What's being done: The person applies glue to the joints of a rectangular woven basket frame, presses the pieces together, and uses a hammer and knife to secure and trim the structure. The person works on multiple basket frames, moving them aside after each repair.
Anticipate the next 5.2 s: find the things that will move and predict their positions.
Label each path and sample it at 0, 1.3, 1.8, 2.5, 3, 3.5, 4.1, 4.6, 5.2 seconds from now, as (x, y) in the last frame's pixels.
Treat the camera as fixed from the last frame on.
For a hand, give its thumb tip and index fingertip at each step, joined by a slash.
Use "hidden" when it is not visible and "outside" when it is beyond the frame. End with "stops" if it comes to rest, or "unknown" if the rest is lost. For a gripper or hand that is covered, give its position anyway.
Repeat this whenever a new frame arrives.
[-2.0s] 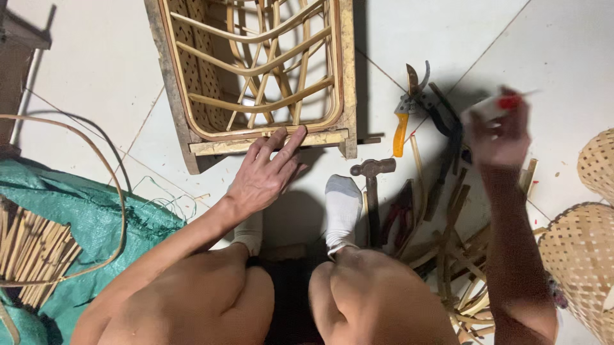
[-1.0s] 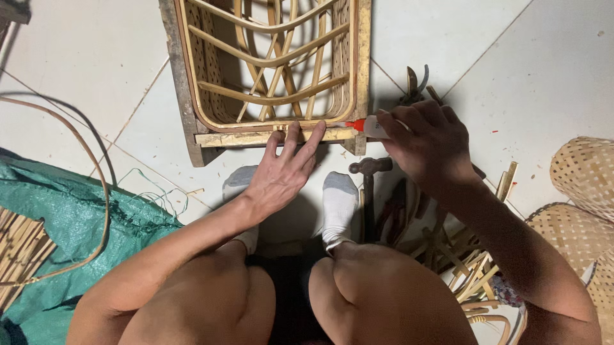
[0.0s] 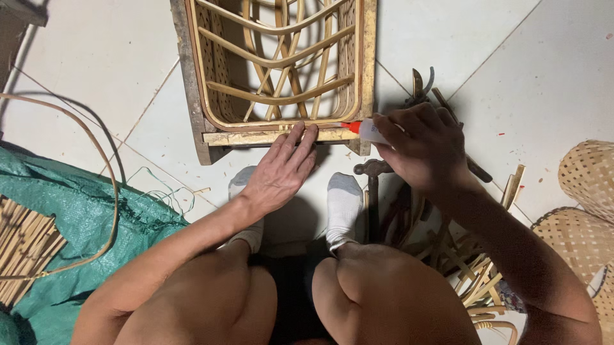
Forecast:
small glue bottle with red cap: (370, 130) (356, 124) (403, 110) (471, 51) (463, 58) stops
woven basket frame in wooden mold: (276, 67) (290, 66) (283, 63) (273, 62) (274, 61) (270, 64) (269, 60) (262, 68) (265, 64)
left hand: (302, 165)/(312, 149) (312, 168)/(298, 165) (309, 164)/(298, 155) (289, 157)/(315, 124) (291, 157)/(315, 124) stops
right hand: (381, 145)/(379, 120) (364, 140)/(362, 117) (402, 124)/(415, 100) (458, 58)/(473, 51) (427, 111)/(421, 106) (338, 120)/(338, 122) (337, 124)/(340, 121) (349, 124)/(342, 113) (340, 120)/(341, 117)

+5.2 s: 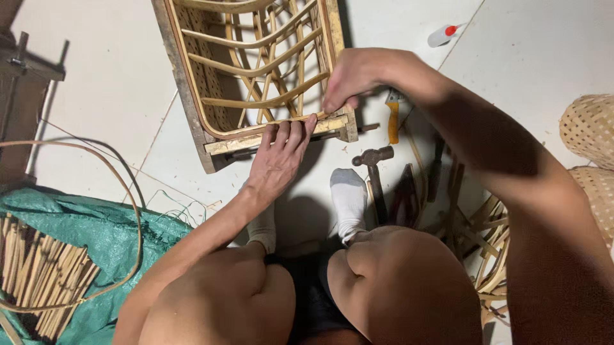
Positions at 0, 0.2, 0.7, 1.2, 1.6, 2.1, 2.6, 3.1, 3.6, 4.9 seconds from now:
dark-bladed knife: (436, 168) (436, 168) (436, 168) hidden hidden hidden hidden (455, 167) (451, 151) (343, 137)
left hand: (294, 147)/(309, 113) (294, 147)/(308, 115) (295, 148)/(308, 116) (286, 153)/(301, 123) (291, 154)/(305, 121) (289, 152)/(309, 121) (286, 154)/(299, 122) (295, 149)/(296, 127) (284, 151)/(294, 127) (289, 153)/(303, 122)
right hand: (331, 109)/(332, 107) (335, 112)/(328, 105) (326, 114)/(327, 113) (327, 118)/(332, 117) (338, 127)/(340, 117) (325, 119)/(331, 118) (347, 101)/(345, 95) (445, 188)/(450, 184) (437, 165)/(445, 172) (342, 169)/(342, 142)

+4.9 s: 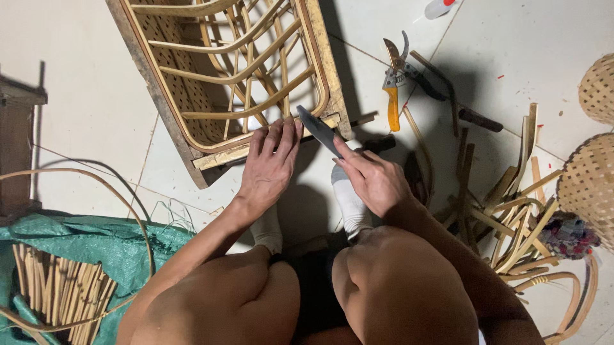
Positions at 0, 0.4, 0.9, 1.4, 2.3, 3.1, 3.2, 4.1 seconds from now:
dark-bladed knife: (328, 139) (320, 127) (446, 147) (423, 139) (423, 139) (423, 139) (423, 139) (440, 164)
left hand: (285, 155)/(294, 122) (284, 156)/(294, 123) (286, 155)/(293, 122) (288, 154)/(294, 120) (282, 155)/(292, 120) (267, 157)/(281, 126) (269, 156)/(280, 126) (272, 158)/(254, 132)
right hand: (341, 167)/(338, 139) (336, 152)/(334, 125) (443, 158)/(454, 145) (323, 125)/(321, 108) (317, 117)/(308, 106) (398, 131)/(398, 115) (407, 147)/(407, 133) (436, 163)/(449, 162)

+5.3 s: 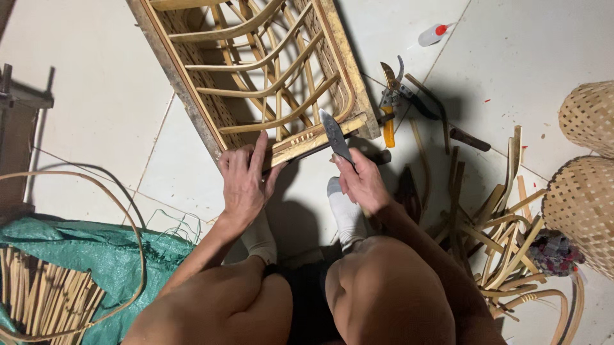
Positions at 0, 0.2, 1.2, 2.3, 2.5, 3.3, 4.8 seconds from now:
woven basket frame in wooden mold: (254, 69) (253, 72) (258, 70) (250, 74) (249, 73) (267, 65) (250, 1)
dark-bladed knife: (340, 146) (338, 150) (339, 153) (364, 155) (356, 147) (466, 194) hidden
woven basket frame in wooden mold: (15, 153) (15, 153) (15, 153) (15, 153) (15, 153) (15, 153) outside
left hand: (280, 167)/(261, 134) (280, 167)/(258, 135) (279, 165)/(259, 135) (287, 157)/(304, 129) (290, 159)/(302, 130) (303, 164)/(294, 136) outside
right hand: (338, 158)/(332, 163) (336, 160)/(329, 165) (330, 163)/(322, 167) (358, 171)/(360, 146) (356, 159)/(357, 132) (457, 190)/(476, 184) (286, 21)/outside

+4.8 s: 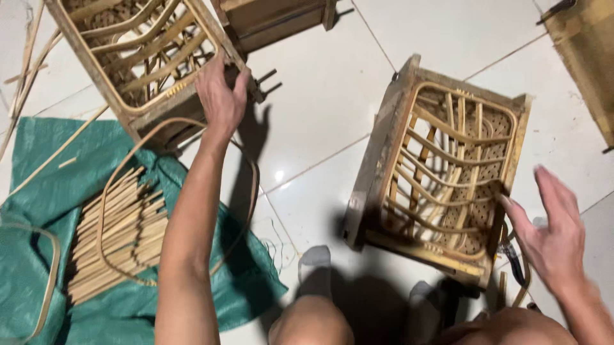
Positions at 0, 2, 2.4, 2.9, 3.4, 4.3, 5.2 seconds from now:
woven basket frame in wooden mold: (443, 172) (443, 172) (443, 172) (443, 172) (443, 172) (454, 173) (394, 169)
woven basket frame in wooden mold: (149, 53) (162, 39) (138, 40) (171, 30) outside outside outside
bent rattan hoop: (178, 201) (178, 201) (178, 201) (178, 201) (178, 201) (178, 201) (222, 239)
left hand: (247, 76)/(222, 54) (225, 34)/(193, 4) (168, 141)/(131, 141) (190, 129)/(170, 121) (312, 44)/(279, 25) (418, 177)/(394, 135) (219, 183)/(189, 161)
right hand: (505, 205)/(539, 173) (330, 81)/(334, 44) (243, 81)/(246, 66) (269, 73)/(275, 68) (440, 4)/outside (484, 270)/(510, 238) (500, 215)/(502, 185)

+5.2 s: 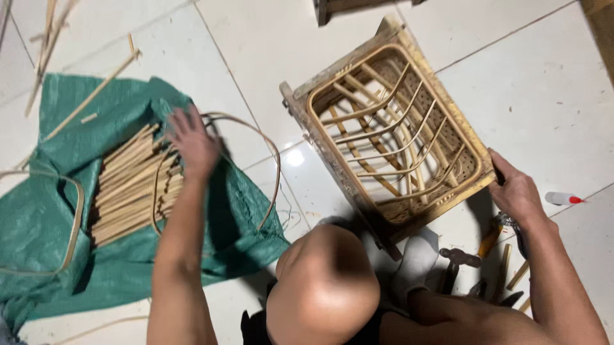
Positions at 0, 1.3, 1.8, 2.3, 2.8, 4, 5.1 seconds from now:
woven basket frame in wooden mold: (389, 139) (344, 124) outside outside outside (281, 44) (281, 44)
bent rattan hoop: (216, 182) (172, 174) (172, 174) (172, 174) (172, 174) hidden hidden
left hand: (218, 135)/(192, 108) (247, 124)/(236, 119) (228, 72)/(208, 48) (243, 73)/(211, 41) (252, 25)/outside (377, 153)/(381, 126) (398, 162)/(391, 161)
right hand: (485, 182)/(489, 153) (402, 183)/(396, 175) (294, 99)/(307, 66) (410, 175)/(400, 168) (391, 199)/(386, 189) (390, 194)/(387, 193) (386, 195)/(386, 195)

